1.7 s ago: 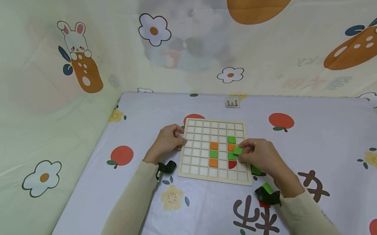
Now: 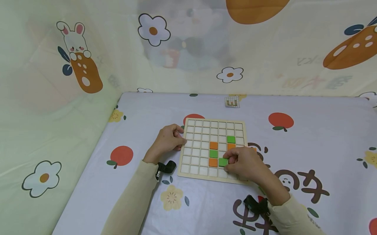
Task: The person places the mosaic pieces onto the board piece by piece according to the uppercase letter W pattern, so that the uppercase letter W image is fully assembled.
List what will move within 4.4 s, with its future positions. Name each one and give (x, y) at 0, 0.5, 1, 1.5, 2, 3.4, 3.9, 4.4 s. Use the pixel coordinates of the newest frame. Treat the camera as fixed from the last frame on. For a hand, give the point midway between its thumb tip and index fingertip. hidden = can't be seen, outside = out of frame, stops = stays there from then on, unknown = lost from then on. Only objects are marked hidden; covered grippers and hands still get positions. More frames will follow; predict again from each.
right hand: (230, 163) (229, 164) (229, 164) (227, 163) (230, 161) (260, 158) (263, 173) (267, 184)

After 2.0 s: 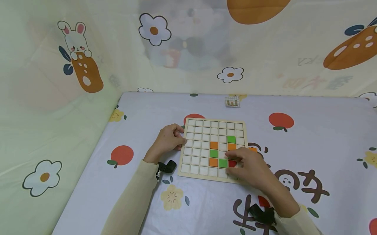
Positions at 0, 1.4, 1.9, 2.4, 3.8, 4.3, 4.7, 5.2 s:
green square tile: (266, 189) (266, 189) (266, 189) (266, 188) (262, 184) (254, 179) (253, 178) (250, 178)
right hand: (230, 160) (260, 158) (264, 173) (267, 184) (265, 179) (260, 175) (256, 178) (254, 177)

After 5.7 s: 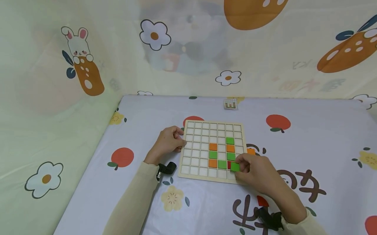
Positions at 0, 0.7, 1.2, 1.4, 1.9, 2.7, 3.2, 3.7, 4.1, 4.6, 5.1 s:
green square tile: (235, 167) (216, 162) (209, 161) (207, 161) (205, 161) stops
right hand: (241, 167) (223, 163) (218, 162) (216, 161) (213, 162) (212, 162) (212, 162) (211, 162) (210, 161) (214, 157) (242, 159)

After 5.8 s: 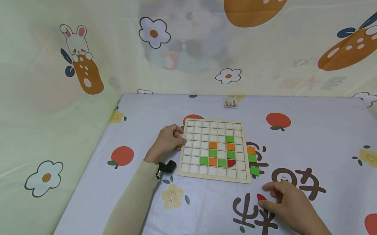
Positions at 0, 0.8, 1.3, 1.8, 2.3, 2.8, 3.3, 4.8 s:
red quarter-circle tile: (261, 198) (257, 196) (252, 196) (247, 193) (243, 192) (232, 191) (224, 181) (199, 159)
right hand: (263, 192) (259, 196) (255, 196) (250, 192) (246, 191) (239, 187) (231, 177) (207, 156)

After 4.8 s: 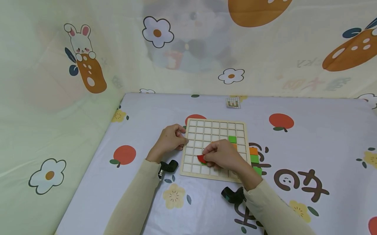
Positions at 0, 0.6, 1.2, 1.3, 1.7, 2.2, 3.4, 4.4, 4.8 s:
right hand: (209, 156) (206, 155) (205, 155) (205, 155) (205, 156) (205, 156) (228, 152) (264, 168) (262, 171)

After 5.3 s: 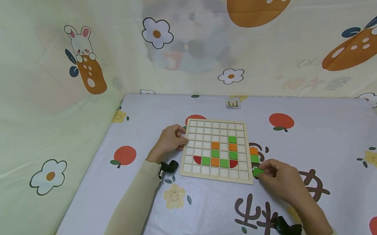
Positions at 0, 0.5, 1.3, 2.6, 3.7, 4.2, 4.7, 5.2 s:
green square tile: (258, 172) (257, 171) (257, 169) (230, 157) (207, 152) (202, 151) (199, 150) (198, 151)
right hand: (263, 171) (262, 170) (262, 170) (236, 157) (214, 153) (209, 151) (205, 151) (205, 151)

